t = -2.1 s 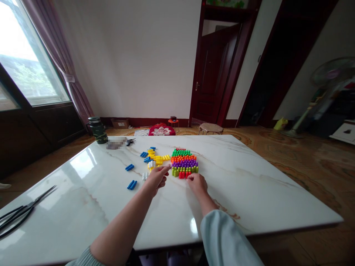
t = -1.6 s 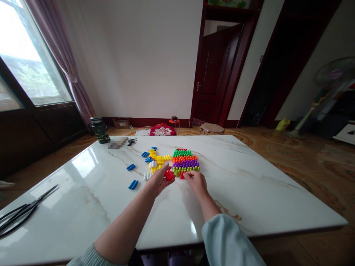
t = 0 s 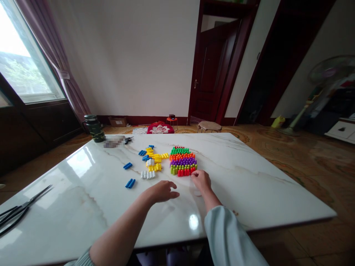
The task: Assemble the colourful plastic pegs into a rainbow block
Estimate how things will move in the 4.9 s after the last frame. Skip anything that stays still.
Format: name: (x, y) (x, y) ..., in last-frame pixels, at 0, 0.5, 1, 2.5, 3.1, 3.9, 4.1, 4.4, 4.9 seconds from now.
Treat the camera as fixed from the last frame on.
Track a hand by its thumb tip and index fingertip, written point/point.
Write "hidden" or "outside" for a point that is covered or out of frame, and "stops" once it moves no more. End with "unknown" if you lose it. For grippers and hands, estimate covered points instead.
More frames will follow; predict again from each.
left hand: (179, 196)/(178, 191) (178, 196)/(178, 191) (178, 196)/(178, 191) (168, 202)/(169, 201) stops
right hand: (194, 176)/(191, 177) (196, 175)/(195, 170) (190, 178)/(187, 179) (170, 199)/(167, 196) stops

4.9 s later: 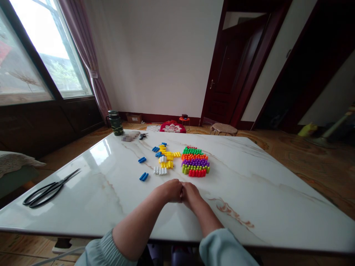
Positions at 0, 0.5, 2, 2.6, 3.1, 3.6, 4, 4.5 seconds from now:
bunch of yellow pegs: (166, 152) (166, 152) (166, 152) (166, 152) (175, 155) (173, 160) (166, 170) (164, 181)
right hand: (180, 198)/(178, 193) (180, 198)/(177, 194) (181, 194)/(178, 193) (168, 212)/(165, 203) (165, 213)/(163, 202) (160, 213)/(158, 200) (172, 172)/(171, 171) (176, 172)/(180, 179)

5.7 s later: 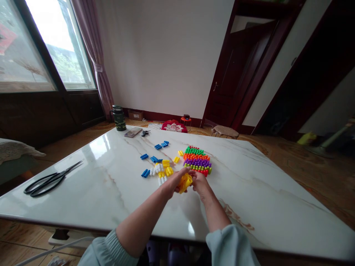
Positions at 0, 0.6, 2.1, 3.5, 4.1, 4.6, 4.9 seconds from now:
bunch of yellow pegs: (185, 183) (170, 170) (180, 171) (181, 170) (174, 168) stops
yellow peg piece: hidden hidden hidden (189, 171) (196, 178) (197, 176) (196, 175)
left hand: (189, 166)/(193, 174) (169, 161)/(173, 164) (184, 172)/(181, 169) (188, 172)/(185, 170) (181, 163)/(178, 163) stops
right hand: (186, 178)/(185, 174) (192, 180)/(193, 177) (190, 169)/(191, 172) (183, 172)/(186, 168) (198, 182)/(199, 177) (198, 179)/(200, 178) (197, 178)/(199, 176)

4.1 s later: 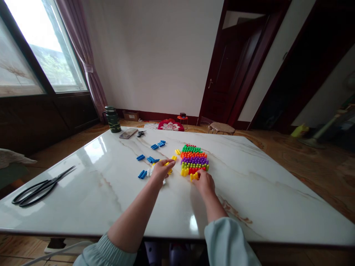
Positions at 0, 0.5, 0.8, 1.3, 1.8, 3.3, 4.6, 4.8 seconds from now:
yellow peg piece: hidden hidden hidden hidden (186, 171) (201, 175) stops
left hand: (177, 162)/(175, 162) (178, 161)/(174, 162) (179, 162)/(175, 163) (179, 161)/(175, 163) (176, 168)/(176, 163) (170, 173)/(172, 173) (169, 173)/(171, 163) (171, 175)/(172, 164)
right hand: (196, 180)/(197, 175) (195, 177)/(198, 176) (195, 176)/(197, 174) (193, 176)/(195, 174) (185, 173)/(184, 166) (202, 177)/(203, 173) (181, 183)/(180, 183) (180, 185)/(179, 184)

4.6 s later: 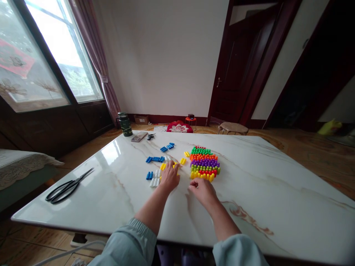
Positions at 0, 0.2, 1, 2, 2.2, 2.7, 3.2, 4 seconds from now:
yellow peg piece: (174, 166) (176, 167) (180, 168) (189, 175) (191, 176) (190, 171) (193, 172) (222, 179)
yellow peg piece: hidden hidden hidden hidden hidden (179, 179) (182, 180) (175, 171)
left hand: (178, 175)/(180, 166) (181, 177)/(181, 167) (182, 170)/(184, 165) (192, 179)/(190, 184) (189, 178)/(190, 182) (188, 168)/(188, 174) (192, 167)/(188, 177) (175, 160)/(178, 164)
right hand: (191, 186)/(190, 186) (189, 188)/(189, 187) (186, 177)/(187, 168) (187, 179)/(189, 179) (190, 178)/(190, 172) (191, 172)/(192, 165) (187, 174)/(190, 168) (218, 181)/(223, 176)

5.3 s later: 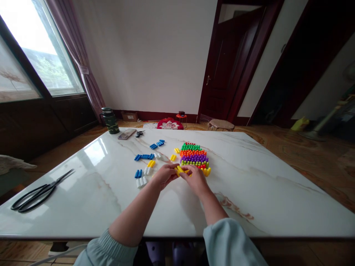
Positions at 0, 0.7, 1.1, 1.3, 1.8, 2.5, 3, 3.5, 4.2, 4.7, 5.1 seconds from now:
yellow peg piece: (180, 171) (185, 177) (185, 175) stops
yellow peg piece: (173, 157) (173, 157) (173, 157) (173, 157) (173, 157) (173, 157) (173, 157) (173, 157) (168, 157) (164, 156) hidden
yellow peg piece: (177, 151) (177, 151) (177, 151) (177, 151) (177, 151) (177, 151) (177, 151) (177, 151) (177, 153) (164, 156) (163, 173)
left hand: (180, 171)/(181, 165) (180, 180)/(183, 177) (179, 187)/(183, 185) (179, 182)/(180, 180) (180, 183)/(184, 179) (157, 167)/(156, 160) (155, 165)/(160, 163) (162, 167)/(162, 160) (178, 156)/(178, 150) (165, 159)/(167, 155) (166, 176)/(165, 171)
right hand: (181, 173)/(180, 169) (188, 179)/(187, 174) (183, 189)/(182, 189) (184, 187)/(182, 186) (185, 183)/(184, 179) (183, 184)/(182, 181) (178, 187)/(177, 184) (175, 191)/(173, 188) (169, 198)/(169, 192) stops

